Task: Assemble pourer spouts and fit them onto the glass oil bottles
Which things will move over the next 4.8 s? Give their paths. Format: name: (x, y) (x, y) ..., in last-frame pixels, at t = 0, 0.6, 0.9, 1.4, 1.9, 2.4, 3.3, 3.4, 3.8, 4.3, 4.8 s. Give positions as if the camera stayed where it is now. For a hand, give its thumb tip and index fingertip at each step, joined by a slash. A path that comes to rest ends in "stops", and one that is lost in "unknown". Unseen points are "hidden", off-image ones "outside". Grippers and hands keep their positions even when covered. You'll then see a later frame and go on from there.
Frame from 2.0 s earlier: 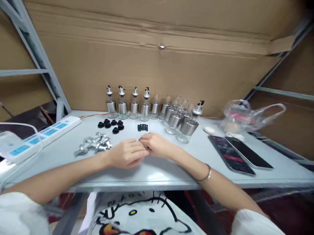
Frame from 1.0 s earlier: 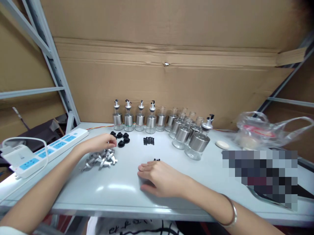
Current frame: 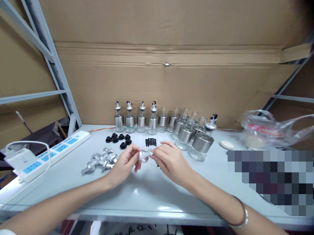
silver pourer spout body: (145, 155) (146, 158) (147, 163) (147, 167) (148, 171) stops
small black nozzle tip: hidden hidden hidden hidden hidden hidden hidden hidden (161, 162) (158, 153) (152, 162)
left hand: (143, 151)/(140, 156) (143, 160)/(146, 156) (146, 171)/(151, 161) (148, 187)/(153, 167) (152, 188)/(153, 177) (151, 184)/(152, 172) (153, 189)/(154, 176) stops
right hand: (152, 154)/(152, 159) (150, 158)/(146, 152) (151, 158)/(146, 157) (149, 165)/(141, 162) (161, 149)/(157, 154) (165, 161)/(161, 163) (167, 168)/(165, 168) (167, 160)/(162, 164) (164, 161)/(162, 164) (158, 154)/(160, 155) (153, 162)/(156, 163)

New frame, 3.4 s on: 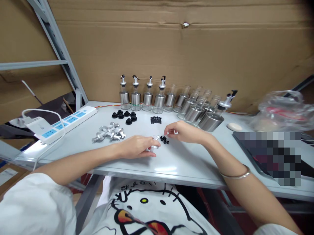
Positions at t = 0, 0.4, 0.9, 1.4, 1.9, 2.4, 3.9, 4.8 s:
small black nozzle tip: hidden (165, 137) (163, 128) (157, 135) (159, 132) (158, 134) stops
right hand: (171, 136)/(166, 139) (168, 137)/(165, 139) (164, 128)/(165, 130) (158, 135)/(161, 135) (159, 133)/(162, 133) (158, 134)/(161, 135) (158, 132)/(157, 133) (156, 134)/(158, 137)

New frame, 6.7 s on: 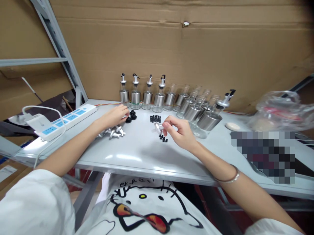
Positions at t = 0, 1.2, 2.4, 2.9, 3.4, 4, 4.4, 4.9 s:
silver pourer spout body: (158, 127) (156, 127) (153, 127) (151, 132) (153, 125) (149, 128) (150, 142) (151, 140)
small black nozzle tip: hidden (166, 129) hidden (161, 133) hidden hidden hidden hidden
round black stopper: (128, 120) (146, 126) (147, 126) (145, 132) (149, 130) (152, 131) (150, 136) (149, 137)
left hand: (127, 116)/(127, 117) (146, 122)/(145, 129) (146, 130)/(148, 127) (147, 134)/(150, 135) (148, 127)/(144, 135) (152, 131)/(147, 136) (151, 138)/(149, 145) (152, 144)/(150, 150)
right hand: (163, 123)/(165, 132) (160, 130)/(160, 130) (157, 131)/(155, 130) (155, 135)/(153, 135) (155, 127)/(151, 129) (155, 133)/(147, 126) (153, 139)/(144, 134) (151, 141)/(145, 141)

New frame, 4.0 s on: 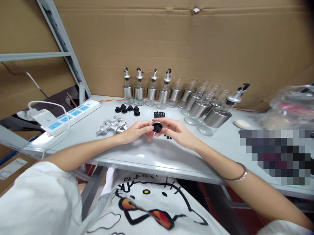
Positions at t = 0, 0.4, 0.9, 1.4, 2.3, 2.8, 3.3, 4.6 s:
silver pourer spout body: (153, 124) (155, 139) (155, 136) (156, 133) (156, 137) (156, 138) hidden (153, 128)
round black stopper: (157, 127) (155, 132) (154, 133) (156, 137) (156, 141) (155, 143) (155, 132) (153, 134)
left hand: (157, 127)/(152, 133) (156, 135)/(153, 142) (156, 140)/(154, 147) (157, 146)/(153, 149) (153, 148)/(146, 151) (151, 150)/(144, 152) (152, 137)/(148, 139) (156, 141)/(156, 128)
right hand: (160, 129)/(151, 122) (157, 136)/(148, 130) (156, 137)/(149, 137) (158, 145)/(154, 136) (160, 149)/(157, 141) (157, 151)/(156, 143) (155, 140)/(156, 131) (156, 137)/(158, 137)

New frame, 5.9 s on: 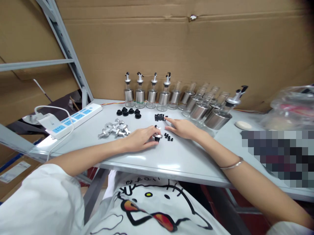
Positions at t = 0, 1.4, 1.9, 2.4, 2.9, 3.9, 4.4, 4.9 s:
black flip lever cap: (164, 118) (161, 123) (161, 124) (162, 124) (160, 123) (162, 127) (162, 129) (161, 125)
left hand: (157, 143)/(160, 136) (156, 141)/(159, 118) (156, 140)/(161, 120) (156, 140)/(161, 119) (155, 140)/(160, 119) (153, 144)/(162, 123) (150, 142)/(164, 124) (150, 142)/(161, 119)
right hand: (166, 127)/(166, 118) (163, 125)/(164, 124) (163, 125)/(164, 123) (163, 124)/(162, 124) (164, 125)/(160, 128) (164, 131)/(159, 135) (162, 126)/(159, 134) (161, 124)/(164, 135)

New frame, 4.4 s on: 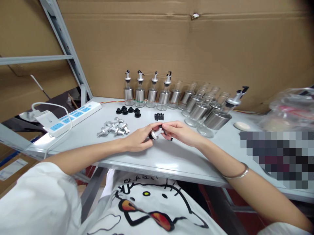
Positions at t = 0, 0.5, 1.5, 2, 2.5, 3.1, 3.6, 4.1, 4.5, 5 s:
round black stopper: (151, 136) (151, 135) (152, 138) (149, 137) (149, 138) (148, 138) (150, 138) (151, 140) (152, 143) (151, 143)
left hand: (149, 141)/(163, 124) (149, 141)/(160, 118) (157, 144)/(161, 124) (155, 142)/(160, 124) (152, 144)/(160, 125) (154, 143)/(160, 126) (156, 143)/(159, 124) (158, 147)/(160, 123) (157, 149)/(163, 126) (158, 149)/(159, 129)
right hand: (162, 125)/(158, 134) (161, 123)/(163, 134) (163, 131)/(155, 131) (162, 132)/(155, 131) (164, 135)/(156, 136) (162, 136)/(154, 133) (161, 134)/(156, 132) (161, 140)/(155, 134) (159, 141)/(153, 135) (159, 138)/(157, 137)

